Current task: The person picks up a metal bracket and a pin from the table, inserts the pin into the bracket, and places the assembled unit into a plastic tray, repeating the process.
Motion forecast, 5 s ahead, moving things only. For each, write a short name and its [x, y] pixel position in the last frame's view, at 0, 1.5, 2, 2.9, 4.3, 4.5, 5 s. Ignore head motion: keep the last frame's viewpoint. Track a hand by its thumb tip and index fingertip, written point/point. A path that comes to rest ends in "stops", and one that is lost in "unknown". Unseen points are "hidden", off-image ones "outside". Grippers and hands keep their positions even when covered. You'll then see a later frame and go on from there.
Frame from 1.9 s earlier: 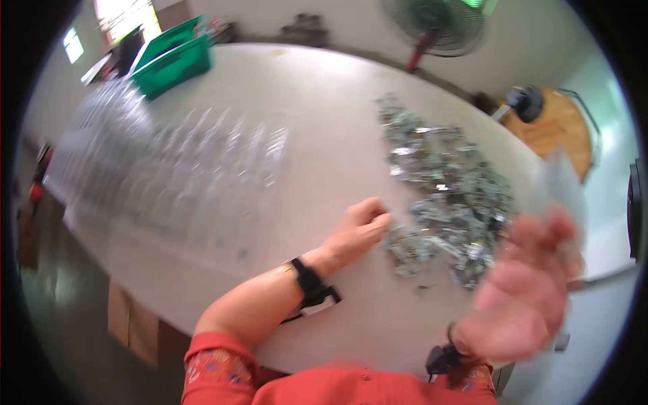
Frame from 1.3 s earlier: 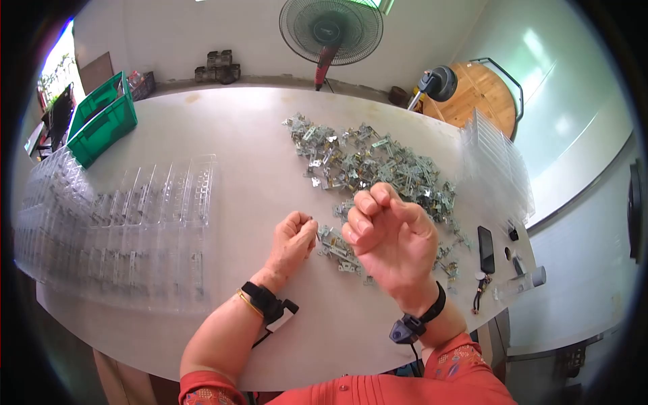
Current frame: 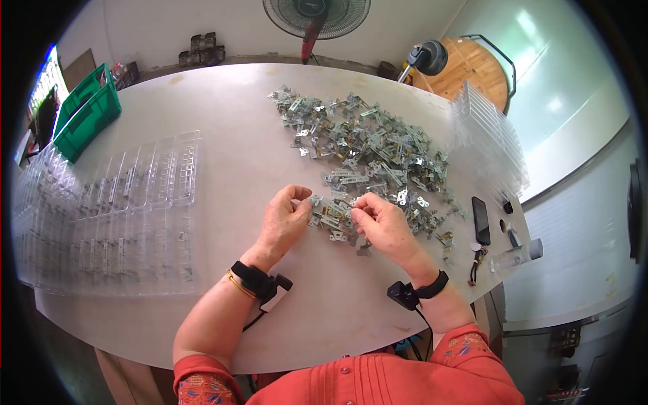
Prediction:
thin metal pin: [350, 207] [350, 179] [348, 164] [330, 197] [344, 184] [337, 190] [331, 197]
slotted metal bracket: [326, 211] [329, 191] [316, 198] [305, 207] [321, 218] [302, 210] [304, 210]
left hand: [310, 201]/[310, 195] [306, 186]/[322, 194] [312, 190]/[323, 202] [297, 203]/[309, 211] [316, 216]/[322, 223] [296, 204]/[307, 212] [297, 204]/[308, 212]
right hand: [354, 211]/[356, 214] [355, 185]/[360, 182] [353, 175]/[356, 172] [340, 204]/[340, 203] [350, 192]/[351, 193] [347, 197]/[347, 200] [341, 204]/[343, 205]

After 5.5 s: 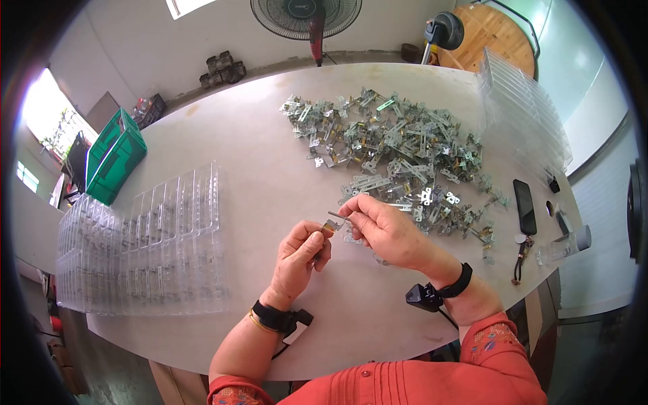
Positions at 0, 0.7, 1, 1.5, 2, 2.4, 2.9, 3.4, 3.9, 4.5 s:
thin metal pin: [336, 216] [344, 214] [346, 207] [351, 194] [340, 208] [334, 218] [332, 227] [341, 225] [333, 234] [335, 221]
slotted metal bracket: [327, 231] [344, 244] [325, 233] [318, 219] [308, 217] [321, 237] [324, 237] [328, 241] [331, 250] [323, 241]
left hand: [318, 232]/[327, 234] [333, 243]/[343, 248] [317, 231]/[329, 239] [301, 227]/[330, 214] [294, 220]/[310, 204] [307, 227]/[325, 224] [317, 231]/[329, 227] [326, 240]/[333, 235] [342, 252]/[344, 246] [310, 230]/[328, 227]
right hand: [351, 216]/[347, 216] [350, 220]/[352, 224] [350, 226]/[352, 222] [354, 203]/[352, 206] [346, 212]/[344, 217] [347, 224]/[348, 226] [343, 233]/[344, 230] [347, 236]/[347, 227] [345, 241]/[346, 235] [349, 228]/[350, 226]

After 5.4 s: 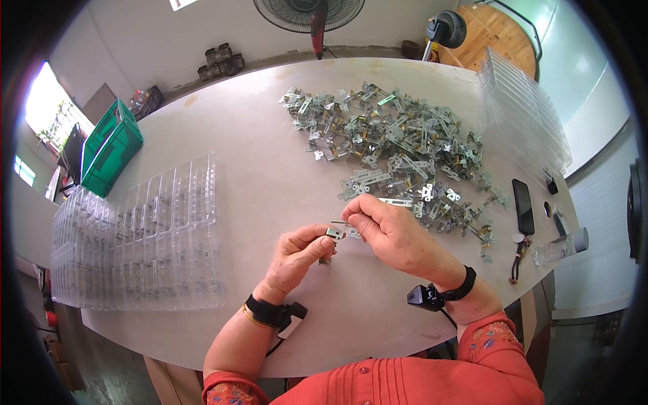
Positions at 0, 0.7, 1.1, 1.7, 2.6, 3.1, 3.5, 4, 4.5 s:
thin metal pin: [338, 222] [334, 232] [337, 227] [358, 207] [338, 229] [340, 228] [315, 282] [317, 323] [316, 320]
slotted metal bracket: [333, 239] [347, 248] [337, 235] [345, 230] [337, 210] [336, 208] [310, 210] [299, 230] [292, 224]
left hand: [325, 238]/[336, 232] [348, 257]/[348, 246] [340, 244]/[340, 233] [328, 236]/[349, 236] [328, 233]/[325, 218] [325, 231]/[323, 218] [307, 210]/[312, 212] [300, 236]/[299, 237] [284, 233]/[273, 235]
right hand: [353, 218]/[353, 215] [343, 234]/[341, 229] [348, 226]/[347, 224] [363, 202]/[365, 203] [351, 231]/[355, 225] [347, 234]/[352, 231] [332, 278]/[334, 273] [327, 317]/[327, 317] [325, 315]/[328, 316]

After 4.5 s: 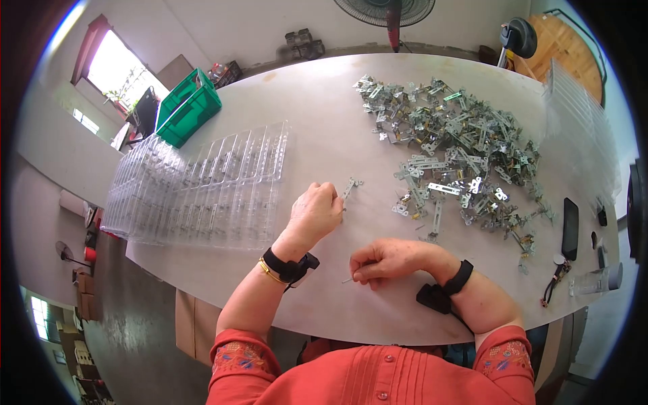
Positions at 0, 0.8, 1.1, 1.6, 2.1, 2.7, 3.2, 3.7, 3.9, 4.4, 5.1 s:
thin metal pin: [347, 281] [349, 279] [349, 278] [349, 278] [348, 279] [356, 302] [354, 308] [353, 306] [353, 305] [351, 304] [367, 229]
slotted metal bracket: [347, 191] [228, 199] [215, 212] [227, 212] hidden hidden hidden hidden hidden hidden hidden
slotted metal bracket: hidden hidden hidden hidden hidden [417, 209] [417, 209] [422, 209] [415, 188] [394, 190] [360, 186]
left hand: [338, 198]/[329, 199] [226, 201]/[222, 202] [218, 218]/[214, 222] [227, 216]/[221, 220] [225, 213]/[218, 216] [369, 212]/[362, 209] [407, 188]/[424, 182] [412, 190]/[422, 187] [404, 182]/[415, 180] [397, 185]/[397, 181] [352, 186]/[360, 190]
right hand: [356, 278]/[359, 281] [356, 275]/[356, 278] [357, 275]/[358, 278] [357, 274]/[358, 278] [355, 275]/[358, 280] [365, 300]/[364, 301] [364, 304]/[364, 306] [364, 301]/[364, 303] [364, 300]/[364, 303] [363, 300]/[363, 302] [355, 246]/[354, 251]

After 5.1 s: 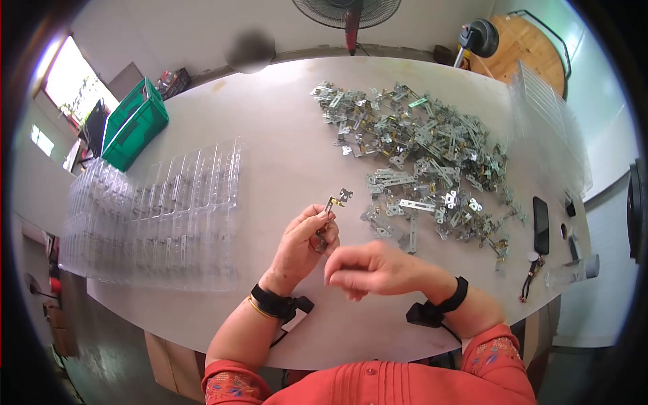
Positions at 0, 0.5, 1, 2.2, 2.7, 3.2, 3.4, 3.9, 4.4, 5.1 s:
thin metal pin: [343, 261] [348, 199] [349, 203] [358, 197] [353, 206] [355, 210] [353, 211] [352, 209] [363, 211] hidden
slotted metal bracket: [329, 211] [327, 208] [327, 206] [327, 211] [329, 209] [331, 210] [336, 214] [348, 221] [358, 238] [336, 229]
left hand: [321, 213]/[329, 217] [318, 209]/[326, 218] [320, 210]/[326, 218] [317, 212]/[322, 222] [318, 211]/[323, 221] [320, 214]/[324, 221] [325, 219]/[328, 224] [335, 226]/[335, 229] [348, 241]/[344, 244] [320, 218]/[336, 234]
right hand: [334, 284]/[333, 288] [357, 203]/[356, 206] [358, 210]/[357, 203] [364, 202]/[365, 205] [358, 211]/[360, 215] [360, 215]/[360, 218] [359, 216]/[359, 220] [370, 217]/[356, 214] [363, 221]/[364, 227] [358, 234]/[360, 229]

